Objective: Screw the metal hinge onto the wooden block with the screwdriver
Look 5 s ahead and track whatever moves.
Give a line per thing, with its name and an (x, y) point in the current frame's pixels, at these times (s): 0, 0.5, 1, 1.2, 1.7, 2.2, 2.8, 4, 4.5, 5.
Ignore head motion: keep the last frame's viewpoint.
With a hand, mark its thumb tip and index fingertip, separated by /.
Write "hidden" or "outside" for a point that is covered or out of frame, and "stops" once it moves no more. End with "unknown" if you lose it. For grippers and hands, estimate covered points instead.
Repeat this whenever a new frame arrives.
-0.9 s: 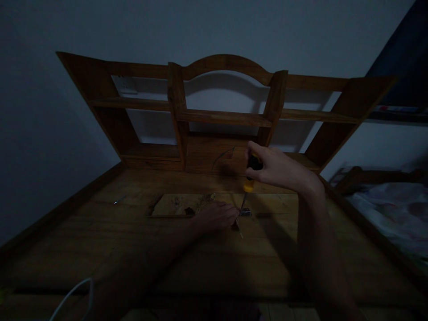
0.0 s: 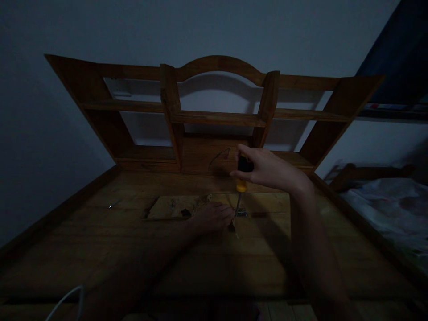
yellow and black screwdriver: (241, 183) (245, 185) (244, 184) (243, 184) (252, 185) (265, 181) (266, 180) (267, 180) (275, 174) (305, 170)
left hand: (229, 219)/(232, 217) (230, 218)/(233, 216) (235, 234)/(235, 215) (234, 225)/(238, 217) (234, 214)/(236, 217) (236, 213)/(237, 215) (237, 215)/(236, 216) (235, 217)/(237, 218) (241, 217)/(241, 216) unknown
right hand: (238, 172)/(239, 164) (236, 167)/(244, 165) (239, 172)/(240, 164) (240, 172)/(238, 164) (251, 170)/(250, 164) (268, 165)/(266, 158) (272, 161)/(269, 155) (271, 160)/(269, 155) (281, 156)/(281, 150) (316, 149)/(319, 146)

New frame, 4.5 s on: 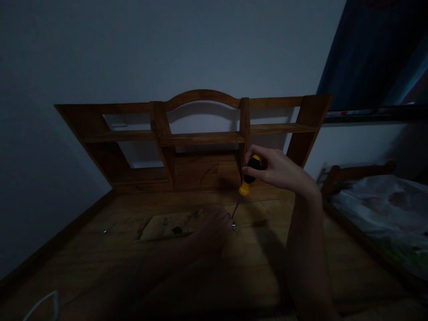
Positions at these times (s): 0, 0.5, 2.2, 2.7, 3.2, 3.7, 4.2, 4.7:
yellow and black screwdriver: (245, 185) (267, 180) (272, 182) (271, 182) (271, 183) (271, 182) stops
small wooden block: (233, 244) hidden hidden (226, 247) (227, 247) (228, 247) (229, 245) (221, 247)
right hand: (248, 170)/(248, 164) (272, 161)/(275, 158) (277, 162)/(280, 159) (277, 161)/(280, 158) (276, 161)/(279, 159) (276, 162)/(279, 159) (276, 161)/(278, 158) (279, 158)/(281, 156)

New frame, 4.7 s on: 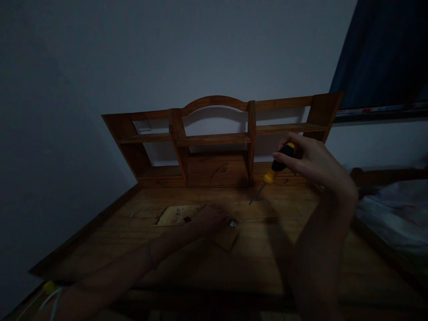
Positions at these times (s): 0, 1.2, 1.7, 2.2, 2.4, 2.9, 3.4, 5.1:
yellow and black screwdriver: (272, 175) (272, 174) (271, 174) (258, 176) (253, 162) (238, 165) (260, 219) (263, 226)
right hand: (277, 155)/(279, 153) (277, 155)/(279, 153) (277, 156)/(279, 154) (261, 158)/(264, 156) (264, 140)/(268, 140) (252, 169)/(259, 170) (262, 227)/(265, 218) (235, 234)/(238, 225)

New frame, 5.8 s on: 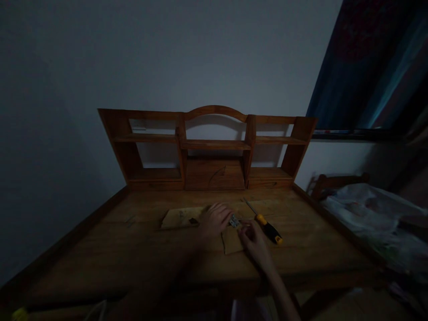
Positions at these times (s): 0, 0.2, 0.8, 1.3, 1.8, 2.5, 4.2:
left hand: (231, 214)/(234, 215) (232, 220)/(237, 219) (229, 217)/(235, 216) (233, 223)/(239, 226) (236, 226)/(236, 226) (232, 225)/(234, 225) unknown
right hand: (241, 230)/(241, 224) (242, 229)/(241, 224) (236, 233)/(239, 223) (237, 234)/(239, 222) (237, 234)/(238, 223) (236, 235)/(237, 223) (233, 239)/(235, 225)

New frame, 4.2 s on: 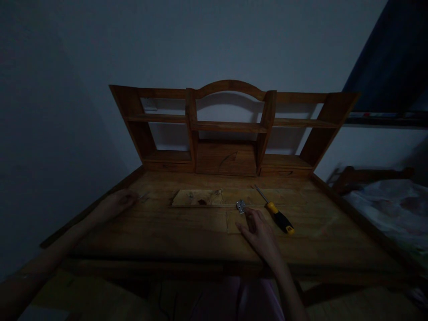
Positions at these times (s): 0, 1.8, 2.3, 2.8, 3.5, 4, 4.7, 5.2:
yellow and black screwdriver: (274, 210) (274, 210) (274, 210) (273, 209) (297, 176) (268, 170) (256, 177) (255, 177)
small wooden block: (236, 222) hidden (126, 201) stops
right hand: (241, 223)/(244, 210) (247, 219)/(246, 210) (249, 218)/(247, 210) (269, 216)/(281, 205) (307, 158)/(301, 162) (272, 163)/(266, 164) (251, 176)/(252, 173) (251, 177)/(252, 176)

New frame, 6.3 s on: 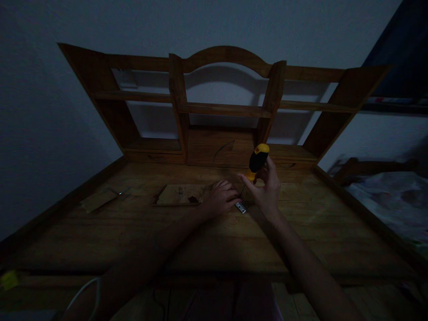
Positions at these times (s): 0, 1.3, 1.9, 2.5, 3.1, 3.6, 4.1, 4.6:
yellow and black screwdriver: (254, 172) (250, 170) (251, 171) (253, 170) (246, 166) stops
right hand: (242, 175)/(264, 153) (244, 175)/(265, 151) (242, 175)/(263, 152) (247, 173)/(274, 151) (243, 157)/(246, 150) (242, 151)/(247, 148) (245, 155)/(244, 151) (243, 153)/(246, 147)

